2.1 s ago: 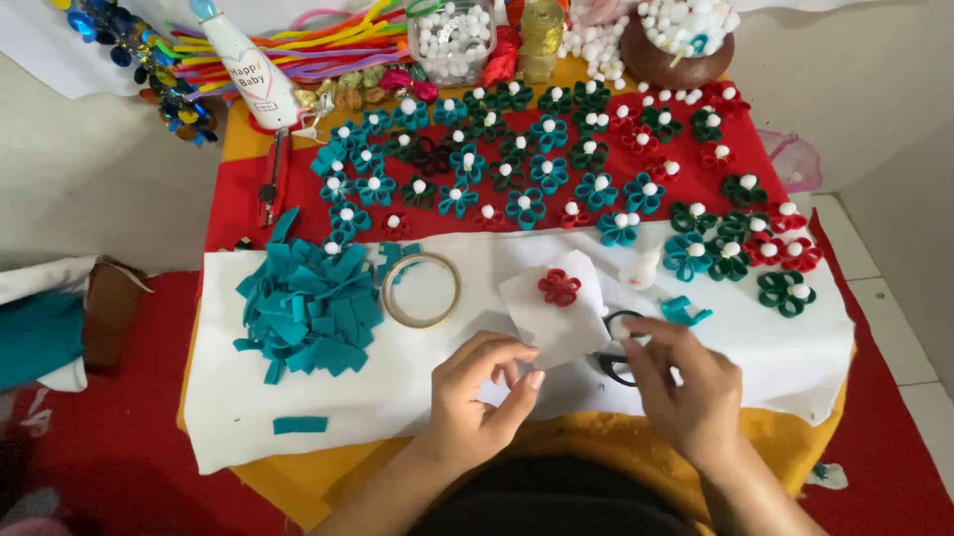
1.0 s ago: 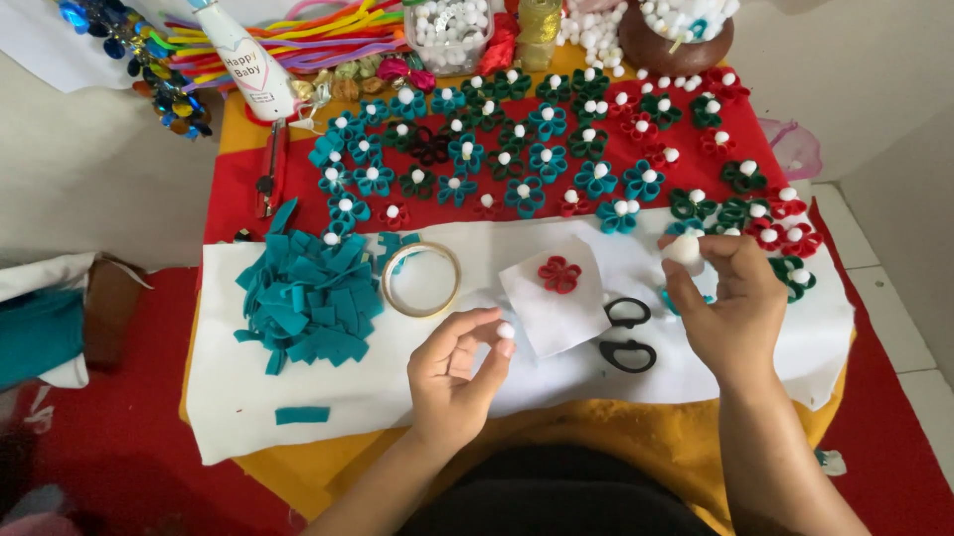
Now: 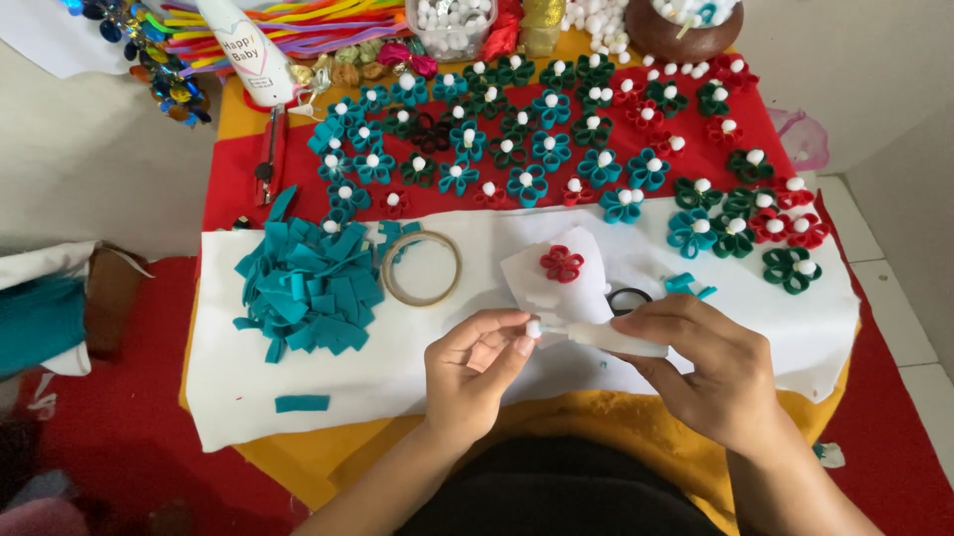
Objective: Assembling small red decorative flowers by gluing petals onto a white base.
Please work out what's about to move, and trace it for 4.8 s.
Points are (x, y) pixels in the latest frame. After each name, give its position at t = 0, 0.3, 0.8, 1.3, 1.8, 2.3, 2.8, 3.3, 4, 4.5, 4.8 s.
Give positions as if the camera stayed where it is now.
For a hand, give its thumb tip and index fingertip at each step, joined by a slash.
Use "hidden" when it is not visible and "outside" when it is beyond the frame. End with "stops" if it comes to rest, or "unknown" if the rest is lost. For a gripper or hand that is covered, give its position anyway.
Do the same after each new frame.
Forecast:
small white glue bottle: (614, 339) (614, 341) (616, 343) (619, 346) (619, 347) (617, 350) (620, 351) (619, 347) (719, 289) (780, 282) (822, 299)
small white pom-pom: (534, 329) (534, 331) (535, 334) (535, 332) (536, 337) (533, 336) (536, 337) (533, 333) (529, 324) (555, 264) (563, 264)
left hand: (527, 343)/(527, 322) (535, 346)/(530, 325) (536, 345)/(532, 328) (535, 343)/(531, 329) (534, 347)/(533, 333) (532, 348)/(527, 332) (533, 347)/(529, 333) (533, 346)/(528, 329) (527, 336)/(523, 320) (547, 268)/(558, 260) (559, 265)/(569, 265)
right hand: (629, 345)/(623, 324) (631, 339)/(622, 325) (636, 338)/(627, 325) (652, 332)/(634, 330) (648, 339)/(637, 334) (642, 344)/(633, 339) (650, 342)/(638, 338) (624, 351)/(628, 332) (709, 299)/(722, 283) (772, 292)/(785, 290) (808, 308)/(830, 301)

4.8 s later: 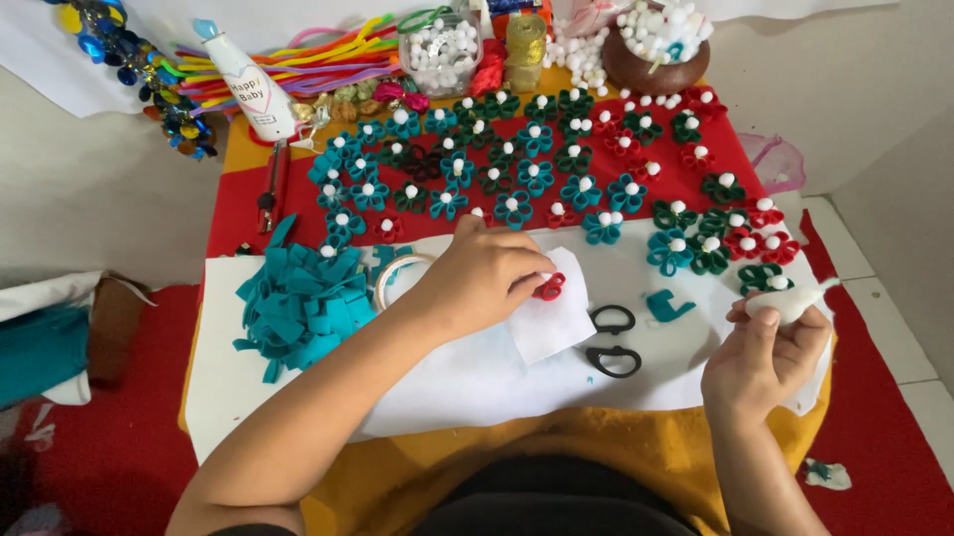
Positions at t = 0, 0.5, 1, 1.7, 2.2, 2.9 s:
small white glue bottle: (784, 304) (779, 304) (776, 304) (759, 299) (631, 279) (611, 277)
left hand: (540, 278)/(550, 277) (542, 279)/(553, 282) (525, 277)/(549, 289) (518, 291)/(540, 281) (547, 301)/(535, 247) (545, 306)/(533, 249)
right hand: (774, 313)/(795, 307) (766, 312)/(784, 306) (763, 312)/(782, 305) (746, 308)/(761, 297) (609, 290)/(632, 288) (591, 291)/(617, 291)

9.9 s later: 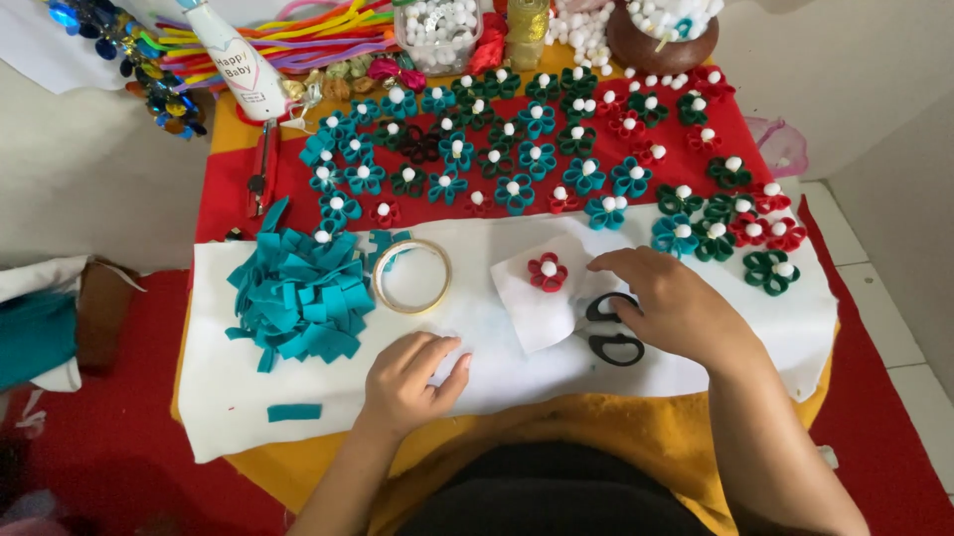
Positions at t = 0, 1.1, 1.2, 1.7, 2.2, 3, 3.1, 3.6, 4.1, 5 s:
small white glue bottle: (599, 278) (627, 258) (624, 250) stops
red felt flower: (547, 272) (547, 272) (547, 272) (547, 272) (542, 273) (573, 255) (620, 221) (704, 154) (700, 168) (691, 169)
small white pom-pom: (549, 268) (549, 268) (549, 268) (549, 268) (543, 269) (583, 253) (634, 216) (704, 148) (695, 162) (692, 163)
left hand: (472, 355)/(463, 343) (487, 343)/(530, 301) (488, 344)/(529, 301) (487, 348)/(518, 302) (486, 346)/(517, 301) (490, 349)/(502, 294) stops
right hand: (615, 297)/(594, 262) (629, 272)/(620, 247) (629, 267)/(620, 240) (631, 266)/(639, 222) (565, 283)/(562, 271) (583, 256)/(579, 236) (631, 220)/(631, 201) (706, 148)/(705, 138) (697, 161)/(700, 151) (780, 139)/(786, 101)

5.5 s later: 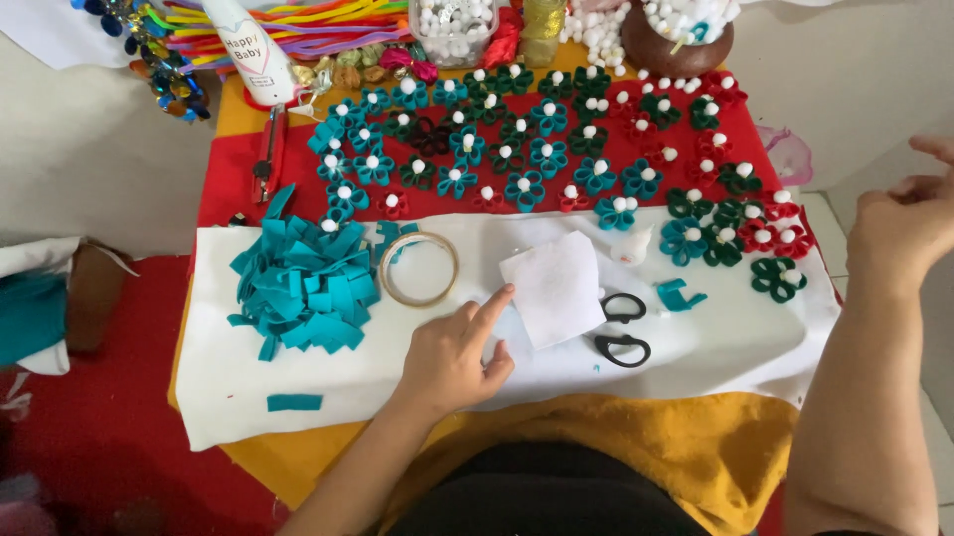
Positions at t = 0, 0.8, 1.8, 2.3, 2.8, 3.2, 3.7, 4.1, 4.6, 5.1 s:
red felt flower: (793, 241) (793, 241) (791, 240) (792, 240) (844, 265) (549, 279) stops
small white pom-pom: (787, 235) (787, 235) (803, 232) (804, 233) (879, 253) (562, 267) (560, 268) (582, 268) (598, 292) (577, 296)
left hand: (496, 345)/(506, 291) (495, 344)/(506, 291) (497, 343)/(505, 292) (496, 343)/(505, 291) (496, 344)/(497, 297) (551, 313)/(533, 265) (542, 290)/(533, 258) (538, 289)/(530, 256) (538, 289)/(531, 256) (549, 341)/(567, 331)
right hand: (882, 212)/(912, 144) (787, 244)/(783, 226) (803, 236)/(801, 229) (805, 242)/(796, 229) (834, 261)/(845, 243) (562, 273)/(554, 260) (564, 274)/(555, 259) (586, 273)/(583, 262) (611, 301)/(611, 295) (554, 337)/(571, 333)

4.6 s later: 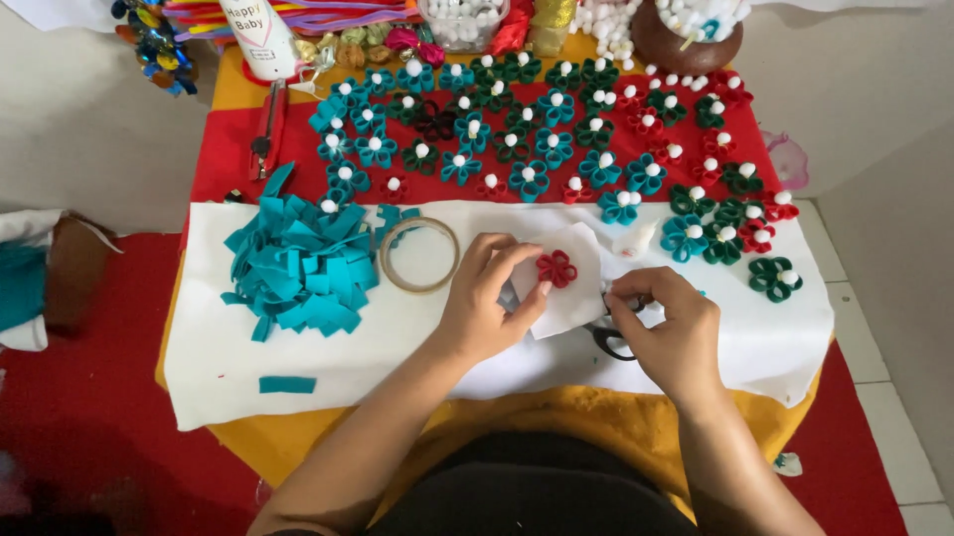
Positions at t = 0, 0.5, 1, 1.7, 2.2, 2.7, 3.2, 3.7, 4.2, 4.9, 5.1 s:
small white glue bottle: (637, 240) (637, 240) (637, 240) (637, 240) (691, 247) (712, 254) (673, 255) (640, 238) (626, 241) stops
small white pom-pom: (607, 287) (587, 290) (563, 294) (563, 294) hidden hidden hidden (532, 250) (537, 252) hidden hidden
left hand: (547, 282)/(542, 248) (559, 334)/(577, 325) (514, 289)/(518, 276) (540, 288)/(535, 278) (570, 293)/(570, 303) (574, 305)/(554, 325) (551, 306)/(572, 315) (516, 266)/(533, 260) (525, 268)/(545, 261) (533, 274)/(546, 267) (537, 282)/(547, 268)
right hand: (617, 297)/(618, 291) (562, 331)/(580, 327) (681, 259)/(699, 244) (636, 248)/(656, 241) (672, 253)/(695, 248) (690, 259)/(720, 260) (677, 260)/(682, 250) (640, 245)/(650, 227) (611, 242)/(619, 235) stops

